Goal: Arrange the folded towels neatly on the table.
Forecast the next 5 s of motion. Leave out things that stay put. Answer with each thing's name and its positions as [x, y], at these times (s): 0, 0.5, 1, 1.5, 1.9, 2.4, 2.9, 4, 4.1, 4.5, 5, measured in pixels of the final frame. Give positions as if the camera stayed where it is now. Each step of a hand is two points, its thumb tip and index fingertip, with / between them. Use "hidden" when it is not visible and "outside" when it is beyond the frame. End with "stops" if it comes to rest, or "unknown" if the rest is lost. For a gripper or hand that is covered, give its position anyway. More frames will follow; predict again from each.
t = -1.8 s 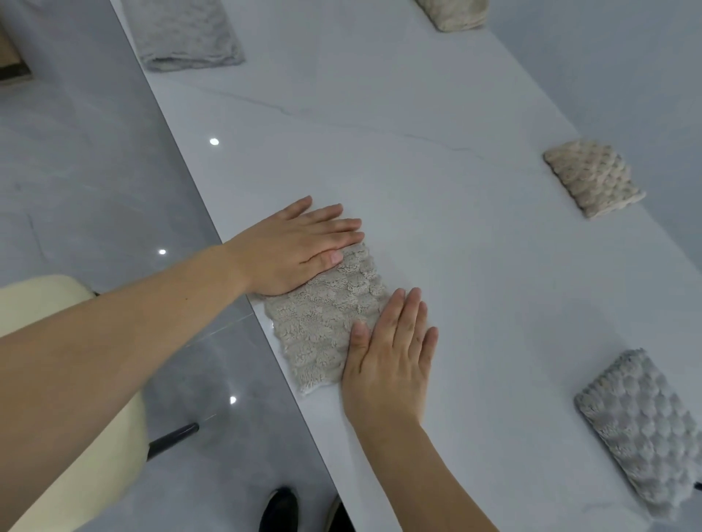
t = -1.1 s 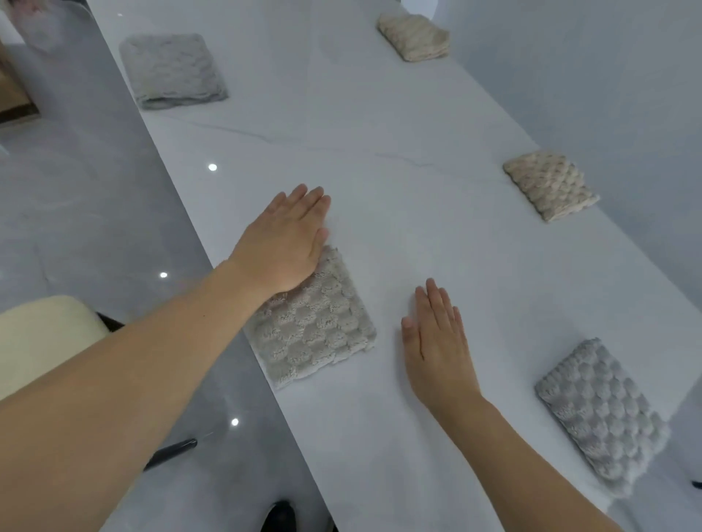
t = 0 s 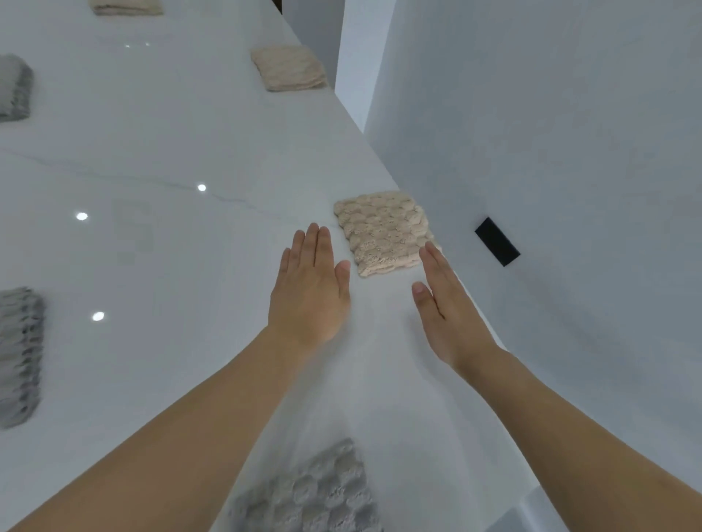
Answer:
beige bubble-textured folded towel: [384, 231] [397, 230] [393, 232] [397, 225] [393, 217] [405, 219] [405, 219] hidden hidden hidden hidden
left hand: [339, 261]/[319, 228] [370, 202]/[349, 182] [379, 215]/[355, 195] [358, 239]/[317, 244] [397, 211]/[356, 229] [393, 233]/[351, 252] [344, 113]/[310, 109] [279, 47]/[264, 40] [276, 46]/[264, 39] [277, 53]/[261, 46] [275, 53]/[259, 47]
right hand: [417, 282]/[420, 245] [424, 212]/[420, 190] [404, 224]/[398, 196] [417, 162]/[392, 151] [374, 199]/[346, 201] [380, 176]/[351, 168] [371, 97]/[361, 82] [305, 41]/[303, 30] [301, 38]/[299, 28] [301, 49]/[297, 39] [307, 55]/[301, 47]

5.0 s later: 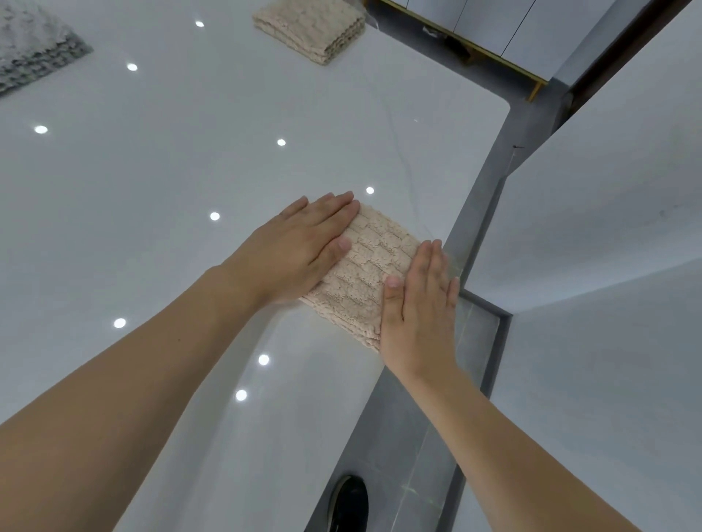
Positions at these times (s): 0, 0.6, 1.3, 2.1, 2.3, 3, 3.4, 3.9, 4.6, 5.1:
left hand: [347, 238]/[356, 200] [314, 234]/[268, 211] [338, 255]/[285, 246] [340, 170]/[303, 130] [359, 152]/[323, 117] [361, 84]/[317, 63] [334, 77]/[288, 65] [281, 114]/[232, 127] [280, 151]/[244, 176] [276, 152]/[241, 174]
right hand: [400, 277]/[430, 243] [395, 202]/[385, 166] [361, 225]/[340, 188] [412, 187]/[402, 149] [418, 161]/[408, 124] [419, 91]/[402, 57] [387, 71]/[357, 41] [299, 76]/[254, 60] [260, 103]/[212, 109] [269, 118]/[224, 131]

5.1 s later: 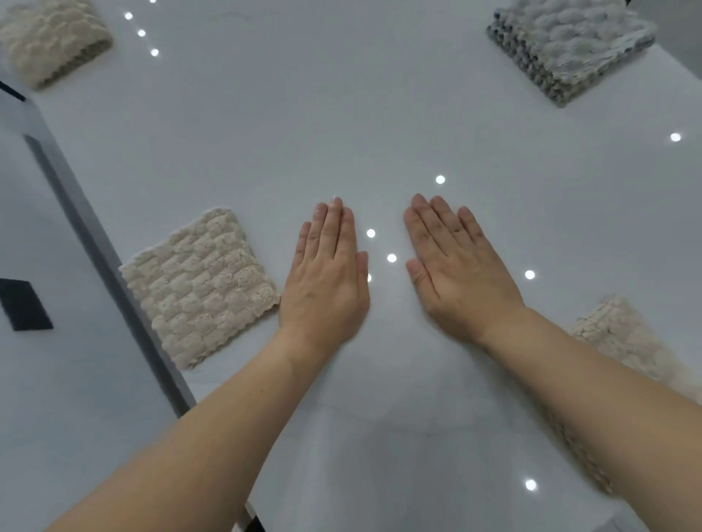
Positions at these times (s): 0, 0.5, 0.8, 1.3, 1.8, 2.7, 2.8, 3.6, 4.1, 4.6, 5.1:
beige basket-weave folded towel: [620, 384] [620, 384] [620, 384] [635, 397] [605, 390] stops
gray bubble-textured folded towel: [570, 44] [570, 44] [570, 44] [570, 44] [570, 44] [570, 44] [570, 44] [570, 44] [570, 44] [557, 45] [551, 54]
left hand: [359, 249]/[342, 208] [356, 251]/[335, 212] [395, 297]/[352, 267] [592, 397]/[527, 355] [538, 395]/[479, 344] [525, 310]/[495, 259] [538, 301]/[501, 252] [608, 149]/[556, 117] [574, 75]/[526, 59] outside [535, 23]/[496, 12]
right hand: [412, 258]/[414, 211] [411, 255]/[411, 203] [492, 243]/[471, 197] [671, 337]/[626, 280] outside/[694, 257] outside outside outside/[667, 71] outside outside outside

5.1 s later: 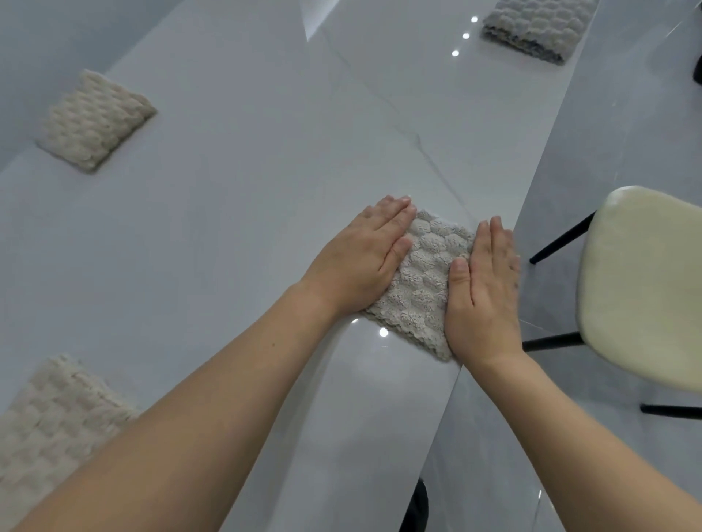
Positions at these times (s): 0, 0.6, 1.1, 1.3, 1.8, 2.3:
left hand: [407, 236]/[410, 202] [378, 238]/[385, 203] [284, 262]/[253, 244] [371, 272]/[328, 254] [390, 281]/[342, 269] [361, 308]/[313, 288]
right hand: [463, 259]/[486, 222] [462, 264]/[487, 223] [507, 222]/[491, 187] [442, 206]/[413, 177] [429, 240]/[392, 207] [456, 216]/[425, 190]

